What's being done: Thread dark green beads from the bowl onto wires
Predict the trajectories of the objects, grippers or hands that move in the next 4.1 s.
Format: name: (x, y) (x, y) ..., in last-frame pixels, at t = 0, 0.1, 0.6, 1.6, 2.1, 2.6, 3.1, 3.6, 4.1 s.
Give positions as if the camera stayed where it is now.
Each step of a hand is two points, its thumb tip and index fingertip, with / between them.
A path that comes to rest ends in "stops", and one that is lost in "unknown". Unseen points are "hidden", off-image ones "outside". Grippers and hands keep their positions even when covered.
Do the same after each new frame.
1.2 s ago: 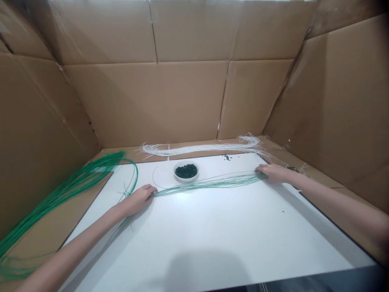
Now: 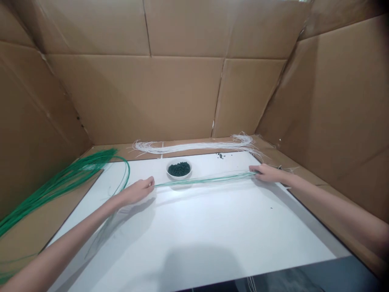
left hand: (151, 188)/(152, 190) (151, 188)/(151, 191) (139, 186)/(128, 189) unknown
right hand: (256, 174)/(254, 177) (255, 173)/(254, 177) (248, 175)/(261, 182) unknown

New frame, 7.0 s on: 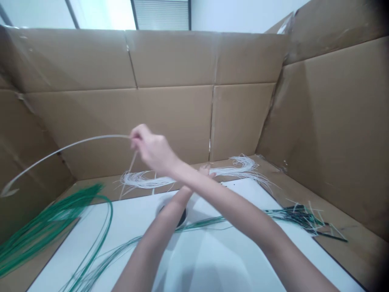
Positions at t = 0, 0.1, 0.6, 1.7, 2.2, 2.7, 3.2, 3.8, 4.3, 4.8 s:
single white strand: (115, 135) (135, 121) (115, 176) hidden hidden hidden hidden hidden (168, 210) hidden
single green wire: hidden hidden hidden hidden hidden hidden hidden hidden (138, 271) (137, 290)
right hand: (136, 144)/(129, 142) (152, 133)/(149, 134) (156, 181)/(153, 183) (117, 228)/(121, 233) (100, 209)/(106, 203) (103, 202)/(108, 199) (138, 174)/(139, 171) (148, 222)/(143, 221) (167, 218)/(159, 201) (175, 201)/(177, 195)

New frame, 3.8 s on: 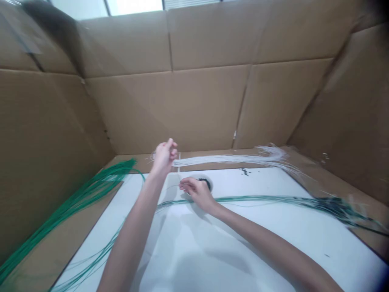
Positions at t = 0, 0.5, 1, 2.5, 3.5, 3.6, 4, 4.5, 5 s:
single green wire: hidden (185, 214) (185, 225) stops
left hand: (174, 140)/(170, 144) (201, 173)/(201, 174) (208, 181)/(205, 194) (202, 180)/(202, 184) (192, 176)/(193, 179) (193, 175)/(193, 179) (195, 176)/(196, 180) (197, 175)/(198, 178) (197, 173)/(198, 176)
right hand: (185, 186)/(181, 185) (206, 182)/(198, 169) (213, 169)/(212, 166) (207, 180)/(204, 182) (206, 193)/(202, 191) (204, 193)/(202, 195) (199, 180)/(197, 175) (200, 176)/(199, 178) (202, 174)/(201, 176)

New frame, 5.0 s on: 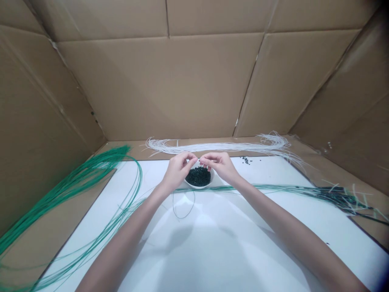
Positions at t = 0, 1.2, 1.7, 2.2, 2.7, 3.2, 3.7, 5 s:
left hand: (196, 159)/(196, 163) (189, 165)/(189, 169) (193, 170)/(193, 173) stops
right hand: (202, 160)/(200, 163) (199, 173)/(195, 175) (201, 172)/(198, 170) stops

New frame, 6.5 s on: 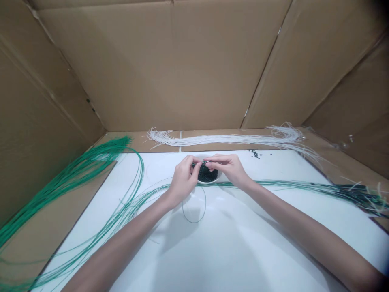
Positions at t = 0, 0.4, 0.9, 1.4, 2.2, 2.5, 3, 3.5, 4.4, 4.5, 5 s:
left hand: (200, 164)/(202, 167) (199, 167)/(200, 169) (196, 171)/(198, 175) (198, 172)/(200, 176) (195, 163)/(197, 165) (196, 161)/(198, 163) (198, 161)/(200, 164) (198, 162)/(199, 164) (200, 163)/(203, 165) stops
right hand: (207, 166)/(204, 161) (207, 166)/(202, 165) (208, 169)/(203, 168) (209, 169)/(203, 171) (208, 167)/(205, 165) (209, 165)/(208, 158) (212, 162)/(211, 159) stops

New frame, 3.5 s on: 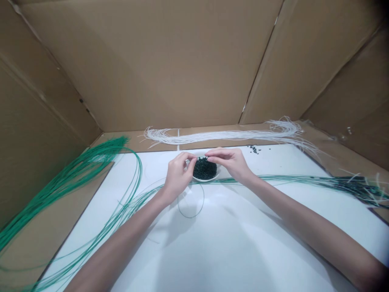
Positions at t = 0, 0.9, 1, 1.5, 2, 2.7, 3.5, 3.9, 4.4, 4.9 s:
left hand: (195, 160)/(197, 162) (198, 161)/(200, 163) (198, 161)/(200, 163) (197, 162)/(200, 163) (195, 164)/(199, 166) (198, 163)/(203, 163) (198, 163)/(202, 164) (199, 164)/(203, 164) (200, 163)/(205, 162) (198, 160)/(198, 161)

